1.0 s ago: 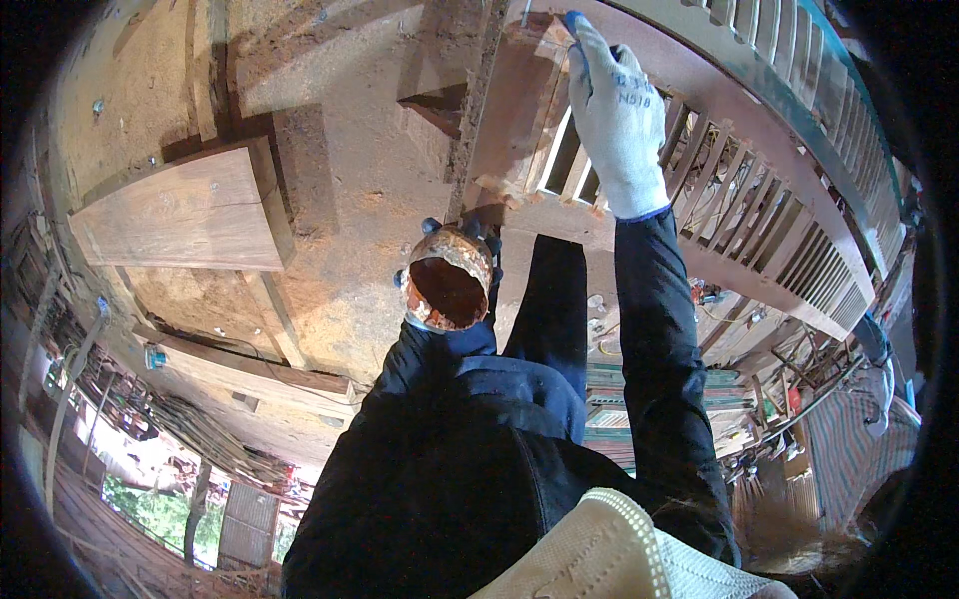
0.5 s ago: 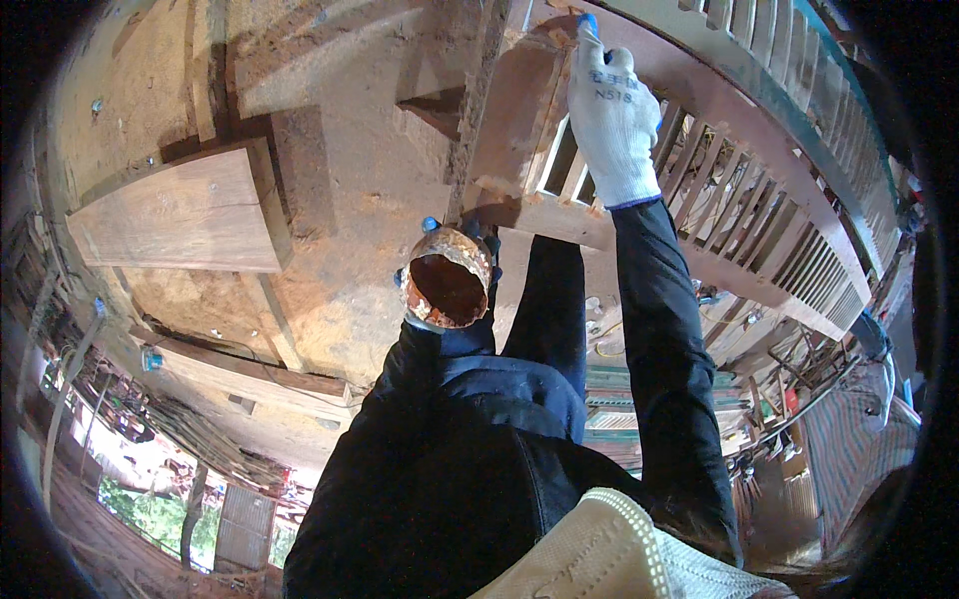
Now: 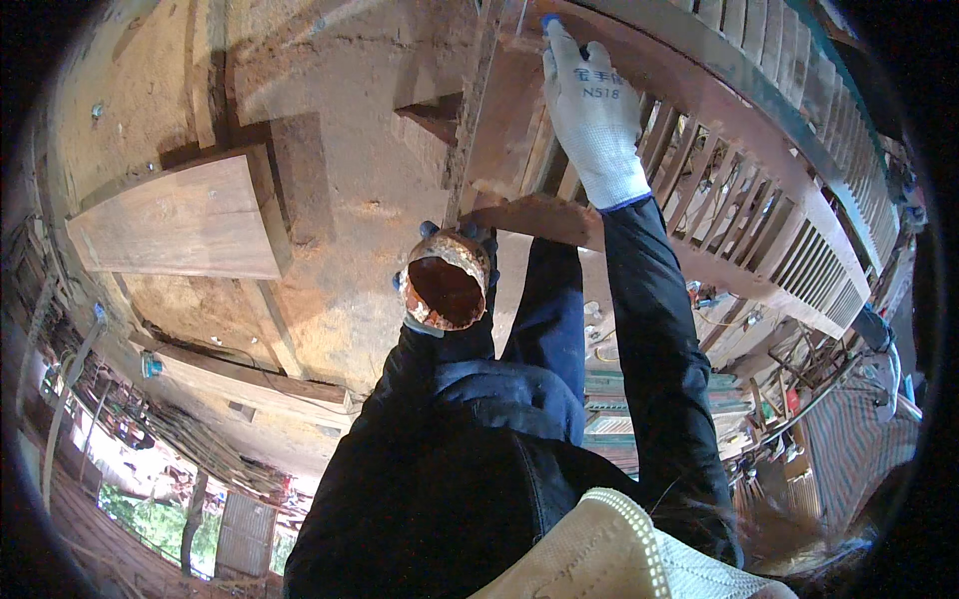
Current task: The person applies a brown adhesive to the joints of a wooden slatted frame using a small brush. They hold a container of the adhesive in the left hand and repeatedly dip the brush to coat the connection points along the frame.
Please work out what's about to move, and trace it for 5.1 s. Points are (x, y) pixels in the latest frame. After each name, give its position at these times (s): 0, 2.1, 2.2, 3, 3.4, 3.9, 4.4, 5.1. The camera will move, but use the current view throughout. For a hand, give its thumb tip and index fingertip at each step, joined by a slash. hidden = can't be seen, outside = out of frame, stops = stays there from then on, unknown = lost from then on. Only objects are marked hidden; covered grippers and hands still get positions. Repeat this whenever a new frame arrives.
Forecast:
crusted cup of brown adhesive: (445, 280) (437, 282) (437, 275) (446, 283) (464, 300) (437, 284) (452, 286) (461, 288)
flat metal putty blade: hidden hidden hidden (554, 243) (567, 246) (577, 253) (606, 235) (608, 223)
left hand: (414, 231)/(457, 219) (405, 249)/(439, 224) (411, 245)/(446, 221) (400, 267)/(414, 226) (429, 265)/(448, 239) (482, 244)/(476, 227) (428, 230)/(468, 218) (432, 243)/(457, 226)
right hand: (554, 57)/(556, 24) (575, 232)/(575, 195) (574, 233)/(573, 196) (564, 273)/(565, 240) (573, 283)/(580, 250) (574, 286)/(593, 263) (590, 268)/(615, 245) (586, 255)/(610, 229)

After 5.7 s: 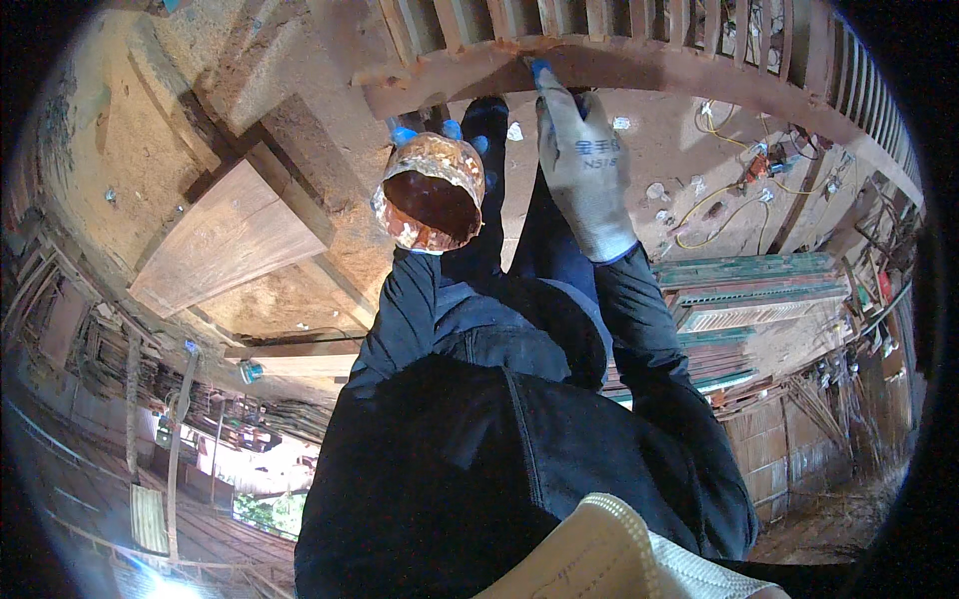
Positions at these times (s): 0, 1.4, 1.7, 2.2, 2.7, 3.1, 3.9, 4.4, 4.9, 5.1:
crusted cup of brown adhesive: (430, 193) (427, 194) (428, 192) (426, 195) (427, 194) (427, 194) (419, 195) (396, 200) (393, 194) (387, 200)
flat metal putty blade: (532, 64) (566, 52) (572, 54) (582, 56) hidden hidden (597, 92) (618, 128) (614, 93) (566, 88)
left hand: (380, 155)/(387, 131) (389, 165)/(414, 137) (384, 158)/(407, 131) (378, 156)/(391, 131) (382, 159)/(403, 131) (390, 158)/(413, 133) (375, 156)/(390, 134) (360, 153)/(402, 129) (354, 158)/(387, 143) (359, 164)/(390, 154)
right hand: (547, 113)/(548, 66) (569, 105)/(572, 63) (572, 96)/(570, 56) (580, 99)/(579, 70) (570, 95)/(567, 55) (574, 105)/(572, 68) (626, 107)/(600, 108) (630, 140)/(621, 140) (620, 88)/(613, 106) (579, 98)/(570, 100)

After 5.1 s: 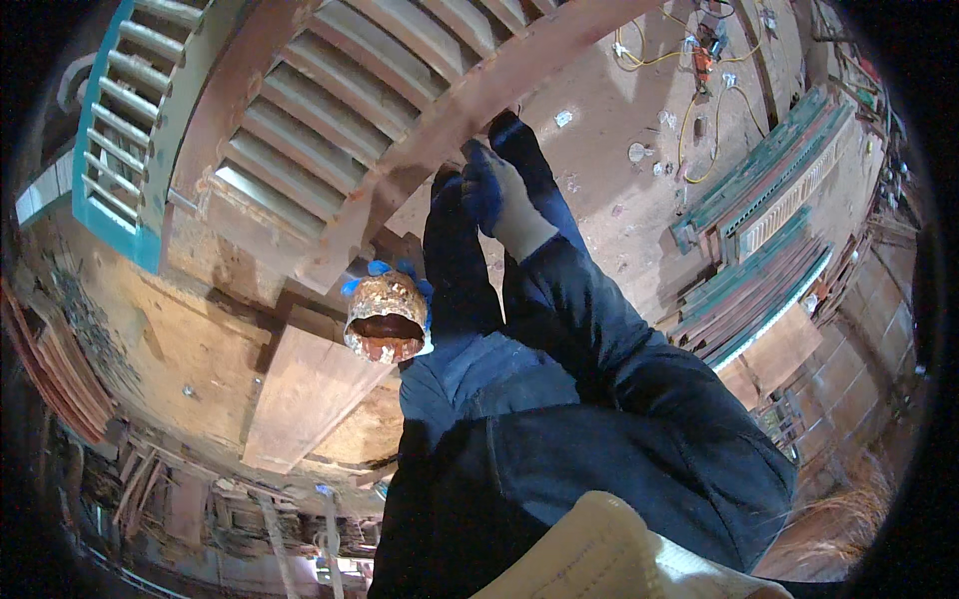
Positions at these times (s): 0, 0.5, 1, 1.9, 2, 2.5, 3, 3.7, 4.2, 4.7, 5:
crusted cup of brown adhesive: (387, 317) (392, 372) (402, 370) (392, 350) (388, 346) (407, 302) (471, 283) (605, 146) outside outside hidden
flat metal putty blade: (465, 151) (422, 228) (402, 256) (520, 191) (545, 192) (553, 218) (603, 186) (717, 143) (814, 61) hidden hidden
left hand: (353, 301)/(370, 284) (357, 361)/(350, 352) (364, 361)/(361, 347) (353, 346)/(347, 324) (347, 344)/(340, 321) (350, 315)/(359, 285) (404, 274)/(452, 216) (554, 96)/(610, 75) outside unknown
right hand: (479, 152)/(474, 158) (434, 232)/(429, 221) (403, 269)/(399, 251) (518, 207)/(537, 227) (530, 212)/(555, 232) (560, 219)/(548, 237) (613, 190)/(600, 199) (722, 148)/(710, 150) (823, 75)/(807, 66) unknown

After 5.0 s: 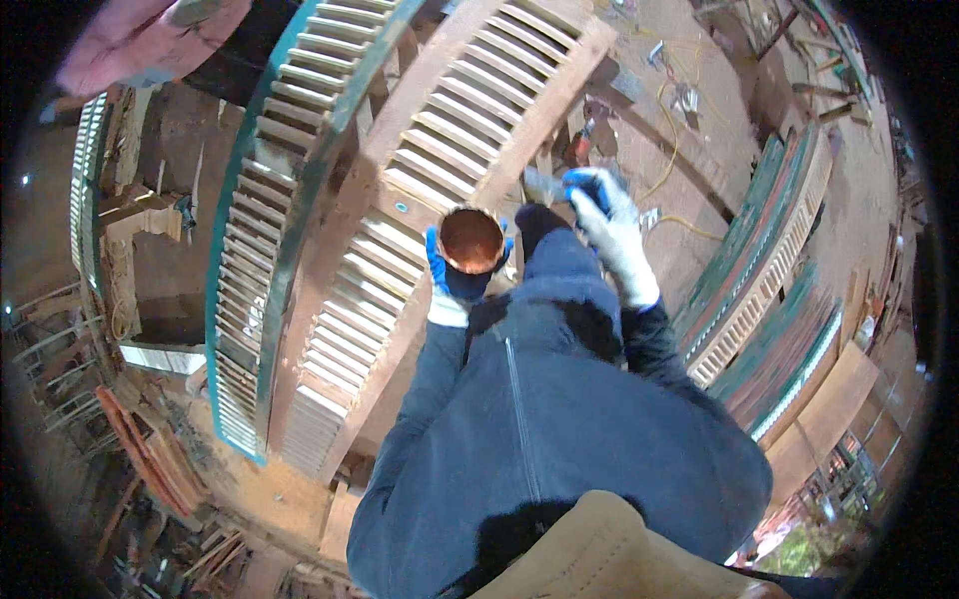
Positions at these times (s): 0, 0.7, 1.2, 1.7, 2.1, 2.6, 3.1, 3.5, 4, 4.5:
crusted cup of brown adhesive: (470, 241) (573, 157) (589, 154) (577, 156) (561, 172) (581, 167) (454, 260) (334, 333) (250, 337) (250, 333)
flat metal putty blade: (548, 186) (587, 127) (617, 125) (593, 125) (572, 139) (586, 141) (434, 240) (308, 327) (236, 327) (241, 324)
left hand: (441, 239)/(466, 217) (526, 138)/(562, 132) (540, 132)/(587, 124) (516, 144)/(570, 126) (503, 164)/(549, 139) (530, 157)/(562, 140) (425, 264)/(438, 235) (326, 344)/(321, 313) (369, 419)/(362, 412) (384, 416)/(384, 411)
right hand: (572, 199)/(569, 185) (604, 137)/(605, 135) (642, 143)/(665, 116) (599, 194)/(617, 140) (599, 139)/(592, 116) (601, 147)/(589, 132) (446, 238)/(450, 228) (313, 327)/(306, 313) (239, 331)/(240, 317) (234, 326)/(237, 310)

